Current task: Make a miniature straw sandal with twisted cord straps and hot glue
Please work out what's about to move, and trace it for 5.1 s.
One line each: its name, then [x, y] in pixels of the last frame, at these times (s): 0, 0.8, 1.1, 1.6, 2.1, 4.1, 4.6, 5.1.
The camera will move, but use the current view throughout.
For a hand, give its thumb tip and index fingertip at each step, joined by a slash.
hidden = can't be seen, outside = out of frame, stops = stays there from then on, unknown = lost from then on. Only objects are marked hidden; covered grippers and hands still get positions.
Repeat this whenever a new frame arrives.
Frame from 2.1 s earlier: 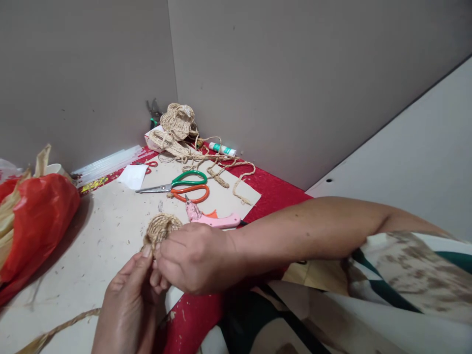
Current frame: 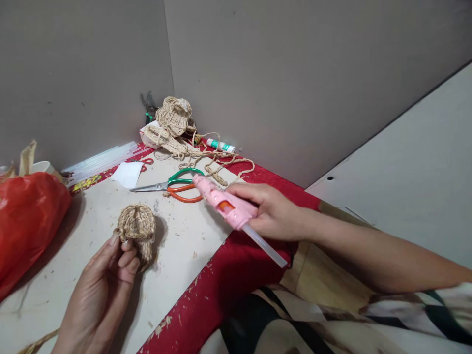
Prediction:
miniature woven straw sandal: [137, 229] [144, 229] [145, 228] [143, 228] [146, 228] hidden [145, 228] [149, 226]
pink hot glue gun: [227, 205] [184, 244] [184, 245] [191, 243] [189, 244] [203, 274] [230, 237] [227, 215]
left hand: [123, 239]/[122, 238] [132, 243]/[130, 238] [133, 240]/[132, 243] stops
right hand: [228, 219]/[230, 210] [186, 267]/[192, 249] [191, 258]/[192, 249] [195, 262]/[200, 247] [194, 257]/[198, 248] [215, 255]/[214, 252] [233, 237]/[232, 225] [148, 253]/[178, 243]

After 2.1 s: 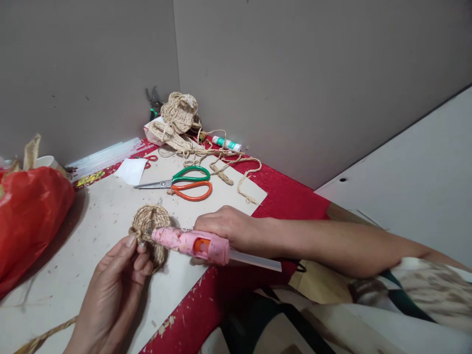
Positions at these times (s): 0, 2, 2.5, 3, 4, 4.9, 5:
miniature woven straw sandal: [150, 226] hidden [149, 226] [154, 225] [157, 227] [169, 234] [173, 237]
pink hot glue gun: [193, 244] [207, 274] [235, 238] [247, 248] stops
right hand: [198, 257]/[203, 248] [219, 255]/[218, 253] [239, 238]/[237, 226] [153, 253]/[184, 244] [165, 248]/[182, 254] [173, 268]/[187, 273] [183, 280]/[197, 281]

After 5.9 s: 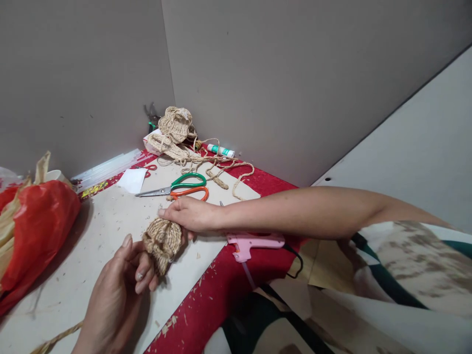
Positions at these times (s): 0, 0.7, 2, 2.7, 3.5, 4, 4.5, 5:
miniature woven straw sandal: [163, 243] [162, 253] [159, 255] stops
left hand: [140, 236]/[143, 264] [151, 241]/[145, 242] [161, 273]/[129, 263] [178, 303]/[151, 253] [158, 329]/[166, 250] outside/[162, 298] [69, 293]/[121, 253] [128, 283]/[128, 270]
right hand: [153, 216]/[171, 233] [145, 223]/[163, 225] [163, 304]/[163, 274] [176, 334]/[152, 312] outside/[132, 342] unknown

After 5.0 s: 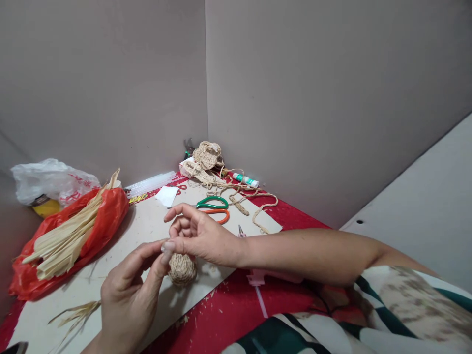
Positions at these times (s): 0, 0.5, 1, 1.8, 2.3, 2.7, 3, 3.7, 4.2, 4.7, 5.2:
left hand: [168, 256]/[169, 247] [162, 250]/[169, 245] [161, 244]/[171, 245] [187, 265]/[184, 265] outside [238, 351]/outside [235, 334]/outside outside [195, 303]/[202, 309] [202, 326]/[211, 321] [200, 308]/[209, 302]
right hand: [162, 253]/[168, 224] [162, 243]/[154, 232] [166, 240]/[163, 228] [205, 255]/[197, 243] [215, 244]/[220, 252] [230, 240]/[220, 249] outside/[247, 352] outside outside/[240, 349] [213, 312]/[204, 276] [203, 307]/[195, 272]

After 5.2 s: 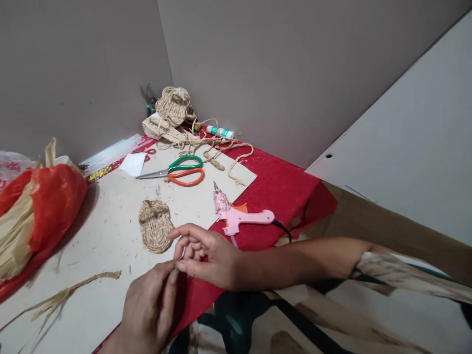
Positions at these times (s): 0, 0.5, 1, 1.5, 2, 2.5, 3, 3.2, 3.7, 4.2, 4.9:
left hand: [173, 275]/[182, 267] [167, 263]/[175, 268] [163, 262]/[170, 254] [173, 265]/[181, 255] [164, 260]/[170, 259] [153, 252]/[153, 252] [182, 271]/[175, 278] [190, 277]/[177, 287] [145, 241]/[142, 234] [127, 228]/[121, 234] [145, 203]/[144, 213]
right hand: [176, 273]/[166, 243] [169, 266]/[161, 231] [164, 265]/[157, 225] [174, 262]/[153, 229] [169, 259]/[151, 242] [178, 343]/[157, 243] [182, 294]/[188, 279] [195, 282]/[208, 286] outside/[211, 339] [209, 265]/[238, 273] [199, 159]/[215, 173]

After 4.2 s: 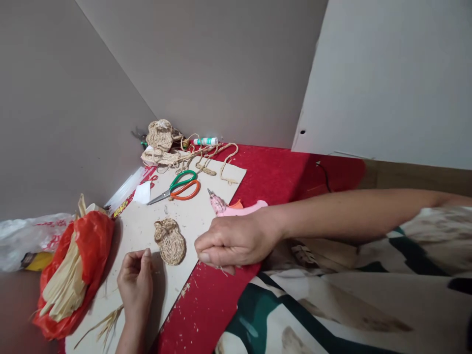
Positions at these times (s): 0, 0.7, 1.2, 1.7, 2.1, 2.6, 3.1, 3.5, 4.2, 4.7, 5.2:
miniature woven straw sandal: [170, 241] [173, 236] [159, 211] [187, 188] [190, 191] [189, 177] [187, 171] [187, 172] [194, 209] stops
left hand: [149, 250]/[146, 256] [157, 225]/[161, 234] [146, 224]/[142, 226] unknown
right hand: [202, 261]/[226, 263] [182, 180]/[197, 187] [181, 166]/[189, 174] [153, 166]/[143, 189] [157, 168]/[149, 187] [160, 158]/[155, 180] [170, 147]/[162, 164] [174, 142]/[163, 165] [166, 182]/[165, 187] [185, 217]/[185, 214] [181, 208]/[188, 212]

